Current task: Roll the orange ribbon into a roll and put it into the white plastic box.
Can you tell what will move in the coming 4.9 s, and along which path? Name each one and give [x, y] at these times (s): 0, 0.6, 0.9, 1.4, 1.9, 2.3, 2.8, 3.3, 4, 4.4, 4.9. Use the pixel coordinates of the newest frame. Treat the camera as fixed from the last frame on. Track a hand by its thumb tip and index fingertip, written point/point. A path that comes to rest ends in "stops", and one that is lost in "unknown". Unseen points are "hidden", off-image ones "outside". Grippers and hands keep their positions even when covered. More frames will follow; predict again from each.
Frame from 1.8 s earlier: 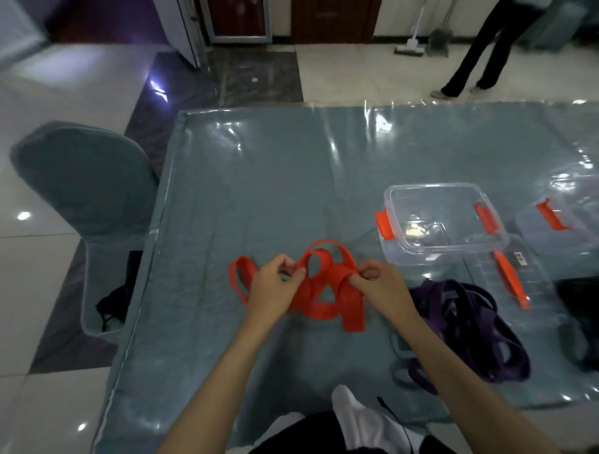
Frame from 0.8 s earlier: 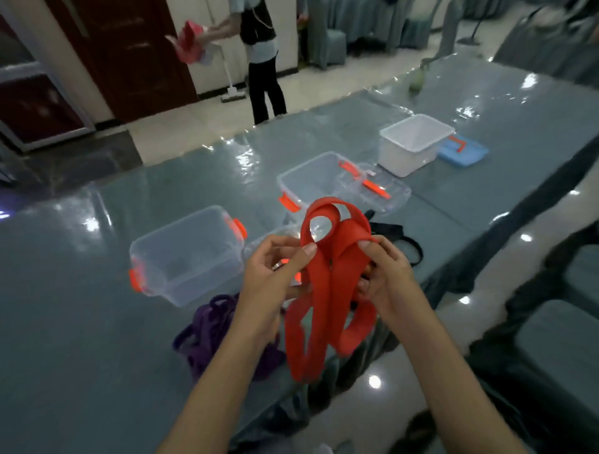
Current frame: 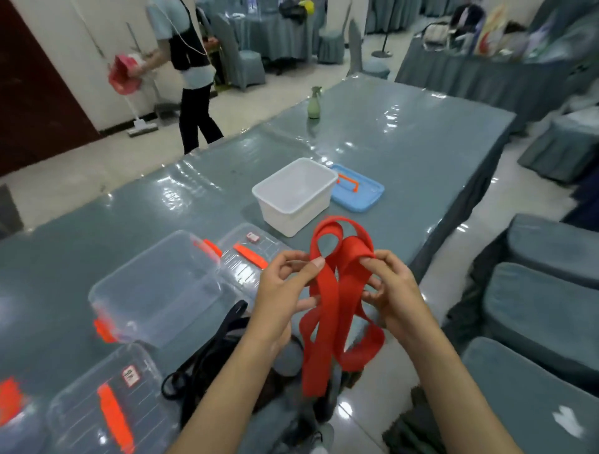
orange ribbon: [339, 298] [373, 217] [362, 226] [352, 233] [349, 239] [349, 232] [365, 200] [386, 178] [364, 155] [364, 169] [376, 157]
left hand: [321, 262]/[311, 259] [355, 195]/[347, 198] [347, 212]/[340, 209] [343, 256]/[333, 258] [357, 292]/[338, 301] [333, 267]/[319, 265] [332, 168]/[327, 159] [362, 171]/[349, 176] [341, 140]/[325, 132] [351, 138]/[336, 131] [367, 142]/[358, 138]
right hand: [357, 259]/[368, 259] [374, 195]/[381, 191] [371, 218]/[367, 213] [370, 225]/[363, 218] [369, 221]/[358, 207] [365, 228]/[356, 227] [360, 211]/[355, 209] [356, 152]/[355, 156] [334, 128]/[334, 120] [345, 124]/[338, 125] [362, 134]/[356, 140]

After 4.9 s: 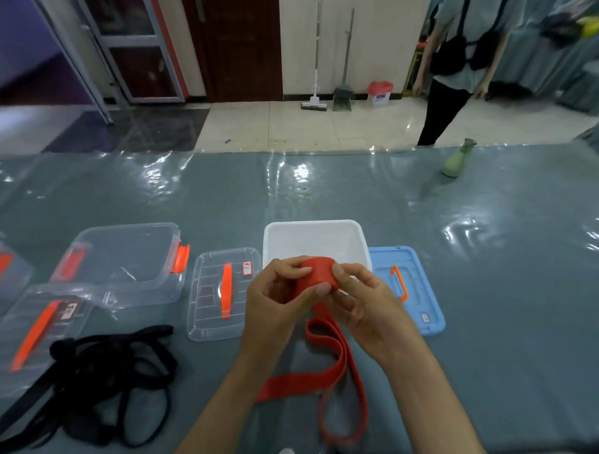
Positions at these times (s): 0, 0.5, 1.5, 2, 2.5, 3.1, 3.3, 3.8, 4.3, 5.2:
orange ribbon: [322, 320] [338, 323] [335, 327] [346, 330] [349, 329] [340, 321] [338, 319] [338, 324] [334, 323] [344, 331]
left hand: [324, 288]/[309, 274] [347, 293]/[331, 282] [346, 298]/[332, 282] [355, 293]/[340, 282] [365, 296]/[351, 271] [341, 278]/[338, 255] [337, 282]/[340, 254] [341, 289]/[325, 273] [332, 288]/[324, 269] [346, 307]/[334, 287]
right hand: [333, 269]/[329, 269] [351, 272]/[350, 265] [352, 270]/[355, 264] [365, 274]/[356, 277] [367, 276]/[347, 277] [349, 275]/[344, 255] [353, 284]/[354, 262] [358, 286]/[359, 279] [345, 290]/[347, 262] [344, 295]/[341, 261]

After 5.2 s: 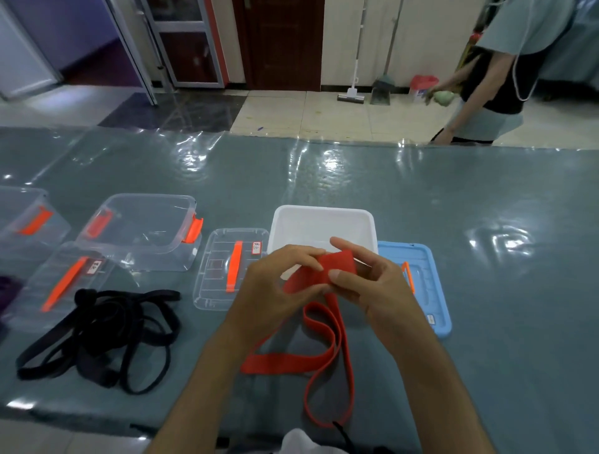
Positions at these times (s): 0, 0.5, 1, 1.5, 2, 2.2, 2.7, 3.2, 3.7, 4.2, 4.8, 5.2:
orange ribbon: [324, 307] [327, 304] [323, 302] [320, 302] [316, 301] [311, 297] [308, 298] [304, 303] [308, 304] [321, 301] [310, 286] [305, 278]
left hand: [329, 284]/[320, 263] [330, 286]/[325, 266] [324, 286]/[320, 268] [329, 268]/[321, 250] [325, 271]/[319, 242] [319, 265]/[315, 241] [318, 264]/[321, 228] [309, 262]/[310, 246] [310, 260]/[293, 243] [333, 272]/[326, 244] [309, 254]/[301, 216] [306, 256]/[297, 218]
right hand: [329, 272]/[330, 238] [341, 258]/[343, 241] [331, 262]/[336, 256] [339, 247]/[319, 256] [335, 240]/[317, 254] [325, 258]/[321, 225] [335, 260]/[338, 243] [325, 266]/[337, 248] [324, 275]/[337, 261] [351, 263]/[358, 234] [328, 263]/[336, 242] [329, 247]/[337, 234]

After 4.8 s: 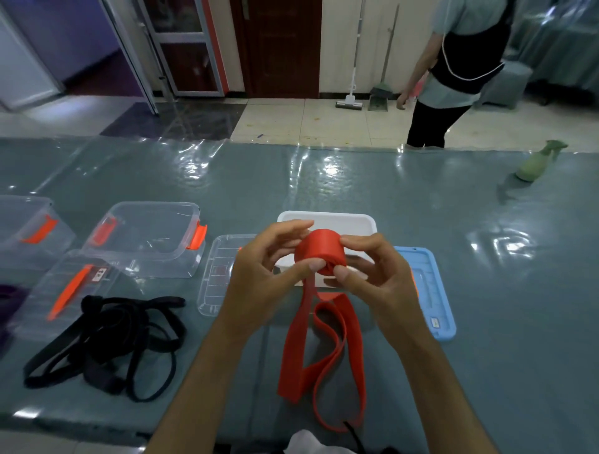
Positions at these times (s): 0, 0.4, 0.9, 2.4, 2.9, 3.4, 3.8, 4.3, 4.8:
orange ribbon: [320, 290] [315, 282] [324, 277] [294, 216] [325, 245] [324, 238] [316, 230] [319, 232] [315, 237]
left hand: [319, 259]/[310, 222] [316, 261]/[306, 223] [332, 264]/[323, 224] [295, 186]/[287, 149] [335, 233]/[329, 194] [328, 230]/[320, 195] [316, 221]/[311, 192] [326, 225]/[310, 193] [316, 224]/[306, 198]
right hand: [337, 267]/[345, 247] [339, 252]/[345, 239] [340, 252]/[350, 227] [315, 189]/[336, 181] [355, 218]/[357, 203] [345, 218]/[353, 215] [332, 215]/[345, 209] [336, 219]/[352, 210] [328, 223]/[339, 204]

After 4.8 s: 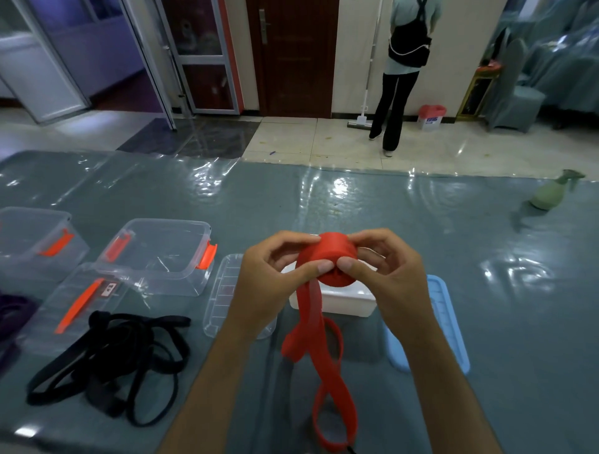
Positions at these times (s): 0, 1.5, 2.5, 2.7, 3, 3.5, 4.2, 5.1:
orange ribbon: [326, 273] [331, 247] [327, 292] [338, 296] [332, 301] [333, 294] [308, 258] [248, 269]
left hand: [327, 260]/[317, 233] [321, 243]/[314, 206] [326, 289]/[323, 259] [334, 291]/[333, 260] [331, 298]/[314, 259] [326, 285]/[313, 263] [287, 251]/[295, 213] [238, 270]/[241, 225]
right hand: [339, 260]/[351, 241] [352, 240]/[353, 202] [345, 289]/[340, 256] [360, 284]/[374, 233] [348, 296]/[364, 281] [344, 299]/[366, 272] [327, 246]/[338, 228] [252, 280]/[291, 244]

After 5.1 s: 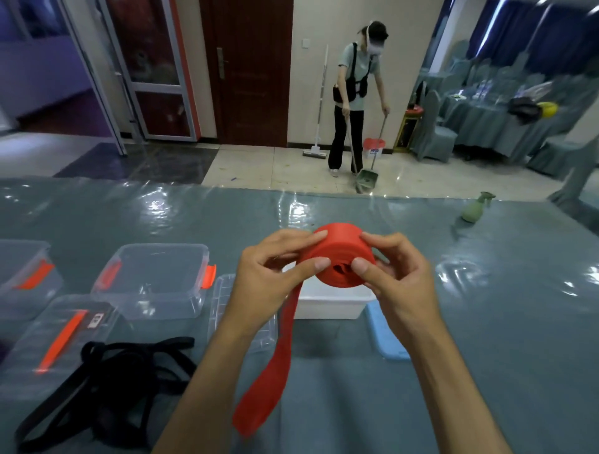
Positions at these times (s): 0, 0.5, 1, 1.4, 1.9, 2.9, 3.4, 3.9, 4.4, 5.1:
orange ribbon: [335, 258] [371, 275] [414, 265] [397, 263] [358, 248] [340, 269] [339, 263] [337, 263] [344, 263] [333, 274]
left hand: [324, 261]/[320, 231] [374, 267]/[358, 238] [408, 269]/[390, 240] [394, 251]/[378, 239] [348, 246]/[339, 225] [336, 264]/[328, 240] [334, 260]/[326, 234] [331, 256]/[323, 231] [331, 266]/[329, 243] [324, 268]/[319, 249]
right hand: [355, 259]/[363, 239] [383, 273]/[396, 258] [424, 263]/[421, 237] [400, 264]/[403, 236] [371, 245]/[376, 218] [351, 268]/[363, 255] [349, 261]/[357, 239] [340, 257]/[344, 239] [346, 261]/[351, 243] [338, 276]/[343, 249]

